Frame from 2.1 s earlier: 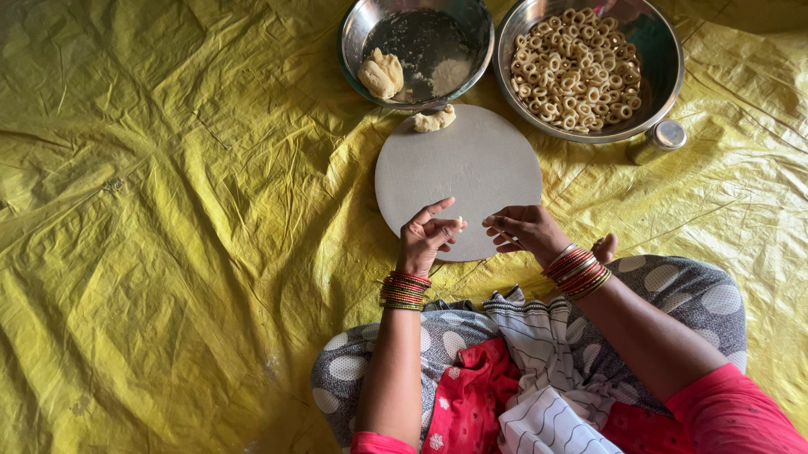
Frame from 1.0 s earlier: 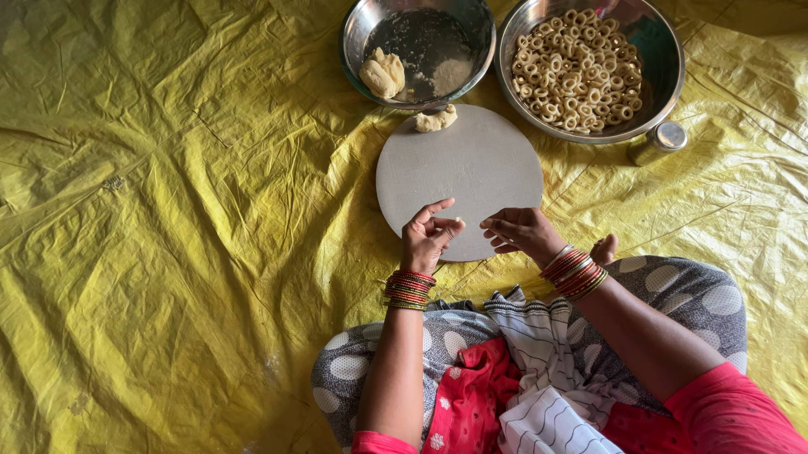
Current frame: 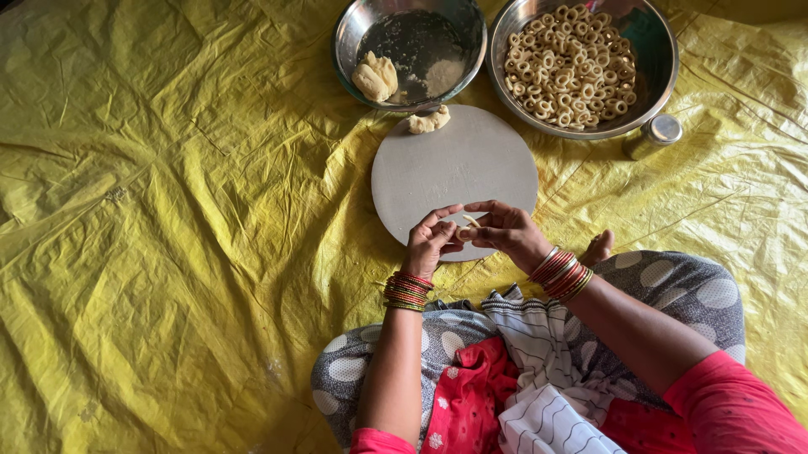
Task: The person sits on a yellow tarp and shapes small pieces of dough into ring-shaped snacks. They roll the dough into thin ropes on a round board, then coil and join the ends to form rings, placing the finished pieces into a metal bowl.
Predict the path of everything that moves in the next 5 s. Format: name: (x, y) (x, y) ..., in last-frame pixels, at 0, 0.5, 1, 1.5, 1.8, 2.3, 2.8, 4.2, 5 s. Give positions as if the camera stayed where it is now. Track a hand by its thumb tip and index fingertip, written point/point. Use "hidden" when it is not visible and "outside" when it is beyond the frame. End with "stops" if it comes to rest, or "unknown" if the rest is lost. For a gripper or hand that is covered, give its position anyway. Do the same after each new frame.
left hand: (453, 224)/(457, 208) (450, 224)/(451, 211) (451, 225)/(451, 213) (458, 234)/(461, 221) (467, 244)/(468, 224) (445, 222)/(442, 210) (448, 221)/(444, 205) (457, 229)/(465, 211) (459, 229)/(461, 210)
right hand: (475, 231)/(467, 208) (478, 225)/(472, 205) (564, 152)/(564, 146) (479, 226)/(471, 216) (482, 220)/(477, 213) (474, 216)/(470, 218) (467, 232)/(463, 230) stops

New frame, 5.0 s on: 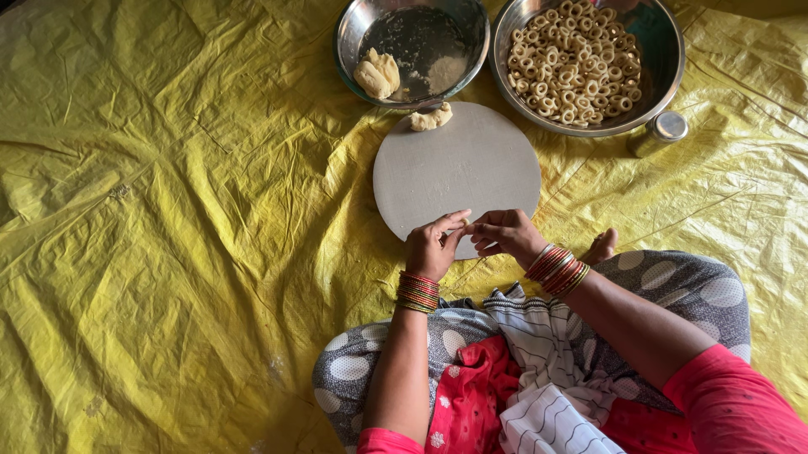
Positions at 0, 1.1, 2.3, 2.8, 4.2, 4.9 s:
small dough ring: (467, 224) (458, 225) (449, 227) (452, 225) (456, 229) (457, 230)
left hand: (463, 229)/(465, 211) (452, 226)/(450, 208) (436, 214)/(437, 197) (448, 223)/(438, 200) (455, 227)/(444, 202) (453, 237)/(434, 205)
right hand: (473, 228)/(469, 232) (482, 206)/(477, 196) (463, 227)/(458, 222) (468, 221)/(460, 208) (466, 228)/(461, 221) (469, 231)/(463, 225)

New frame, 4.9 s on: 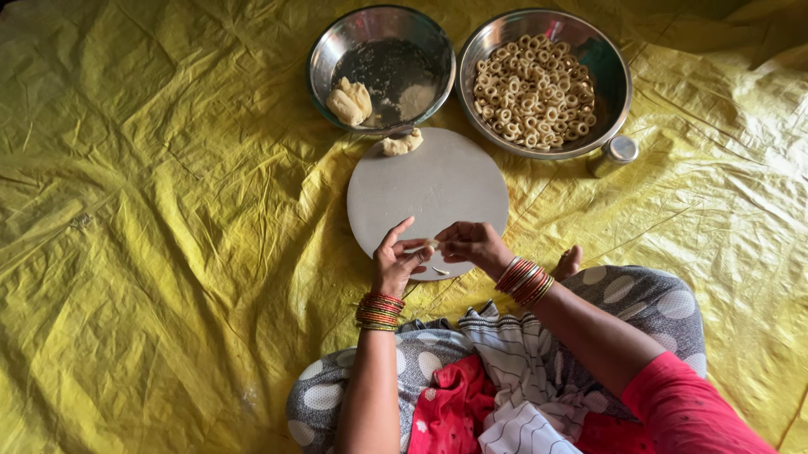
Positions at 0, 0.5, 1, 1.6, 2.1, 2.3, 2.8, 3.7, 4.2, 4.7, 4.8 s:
dough lump rolled into a rope: (401, 144) (401, 144) (401, 144) (401, 144) (403, 151) (424, 231) (456, 230) (424, 186) (449, 191) (441, 225) (442, 228)
left hand: (429, 252)/(410, 221) (439, 261)/(440, 247) (422, 247)/(428, 248) (399, 234)/(391, 224) (392, 232)/(388, 226) (383, 232)/(382, 220) (376, 239)/(378, 228) (386, 234)/(377, 222) (404, 236)/(384, 216) (397, 238)/(394, 232) (396, 241)/(394, 235)
right hand: (445, 246)/(439, 240) (521, 166)/(512, 156) (454, 225)/(450, 219) (397, 187)/(398, 149) (410, 158)/(398, 149) (438, 235)/(414, 227) (471, 237)/(454, 225) (386, 148)/(414, 101) (399, 162)/(437, 124) (412, 250)/(433, 207) (418, 266)/(433, 219)

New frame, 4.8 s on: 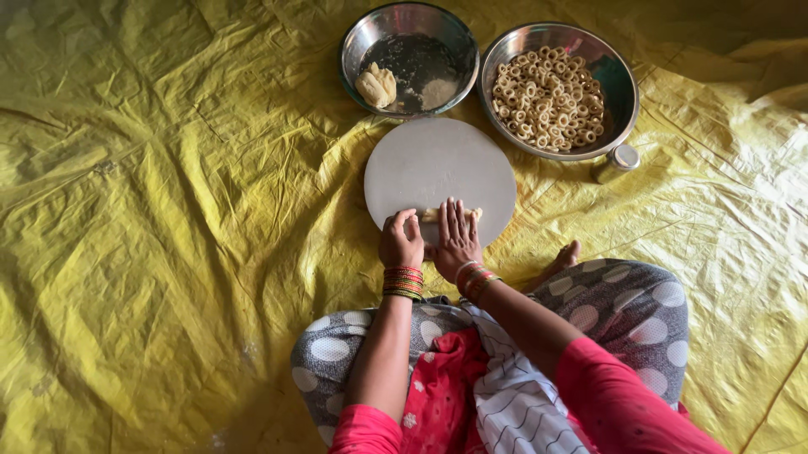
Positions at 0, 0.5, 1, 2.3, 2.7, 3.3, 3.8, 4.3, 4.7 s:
dough lump rolled into a rope: (452, 216) (458, 209) (435, 196) (455, 209) (451, 188) (460, 218) (436, 222) (437, 188) (431, 221)
left hand: (413, 216)/(411, 211) (472, 220)/(445, 185) (505, 172)/(470, 134) (449, 183)/(418, 162) (446, 142)/(414, 118) (462, 209)/(434, 179) (488, 220)/(462, 190) (493, 148)/(467, 118) (490, 208)/(467, 179)
right hand: (426, 246)/(447, 205) (541, 166)/(534, 164) (586, 132)/(568, 125) (483, 214)/(495, 173) (483, 211)/(493, 173) (484, 210)/(495, 172) (495, 201)/(491, 175) (493, 193)/(487, 182) (500, 190)/(489, 179)

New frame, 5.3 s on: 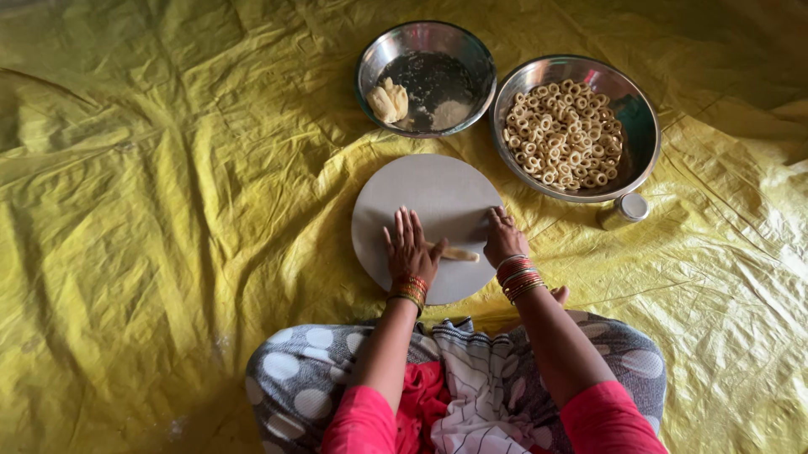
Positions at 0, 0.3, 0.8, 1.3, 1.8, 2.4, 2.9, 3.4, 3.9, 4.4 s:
dough lump rolled into a rope: (444, 252) (449, 225) (446, 211) (446, 255) (428, 233) (431, 240) (429, 261) (435, 224) (438, 224) (443, 252)
left hand: (445, 238)/(411, 210) (443, 190)/(413, 163) (451, 171)/(426, 141) (445, 246)/(426, 211) (490, 232)/(477, 200) (494, 250)/(491, 215) (488, 292)/(474, 254) (471, 207)/(451, 177) (476, 201)/(454, 170) (472, 266)/(443, 230)
right hand: (499, 238)/(492, 208) (489, 233)/(490, 203) (491, 231)/(493, 206) (492, 231)/(490, 203) (499, 221)/(489, 208) (496, 224)/(498, 204) (505, 222)/(497, 199) (496, 223)/(500, 201) (499, 225)/(494, 203) (508, 224)/(499, 197)

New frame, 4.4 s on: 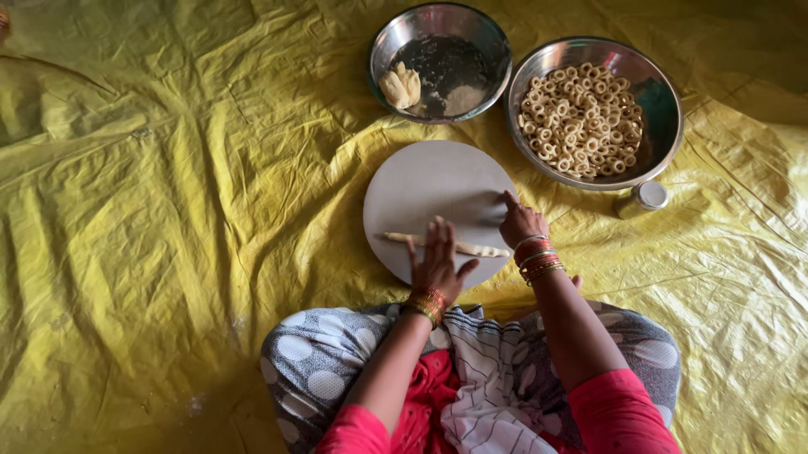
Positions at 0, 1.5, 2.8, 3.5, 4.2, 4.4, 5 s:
dough lump rolled into a rope: (447, 246) (444, 243) (466, 236) (418, 227) (438, 235) (440, 171) (441, 170)
short dough rope piece: hidden hidden hidden hidden (420, 215) (420, 215) (412, 260)
left hand: (476, 260)/(447, 223) (448, 273)/(423, 223) (424, 213)/(424, 210) (406, 206)/(417, 199) (429, 205)/(428, 195) (398, 200)/(404, 191) (324, 199)/(340, 188)
right hand: (513, 217)/(505, 191) (505, 219)/(497, 202) (462, 225)/(461, 222) (447, 231)/(442, 220) (459, 226)/(454, 218) (464, 176)/(467, 166) (405, 238)/(443, 210)

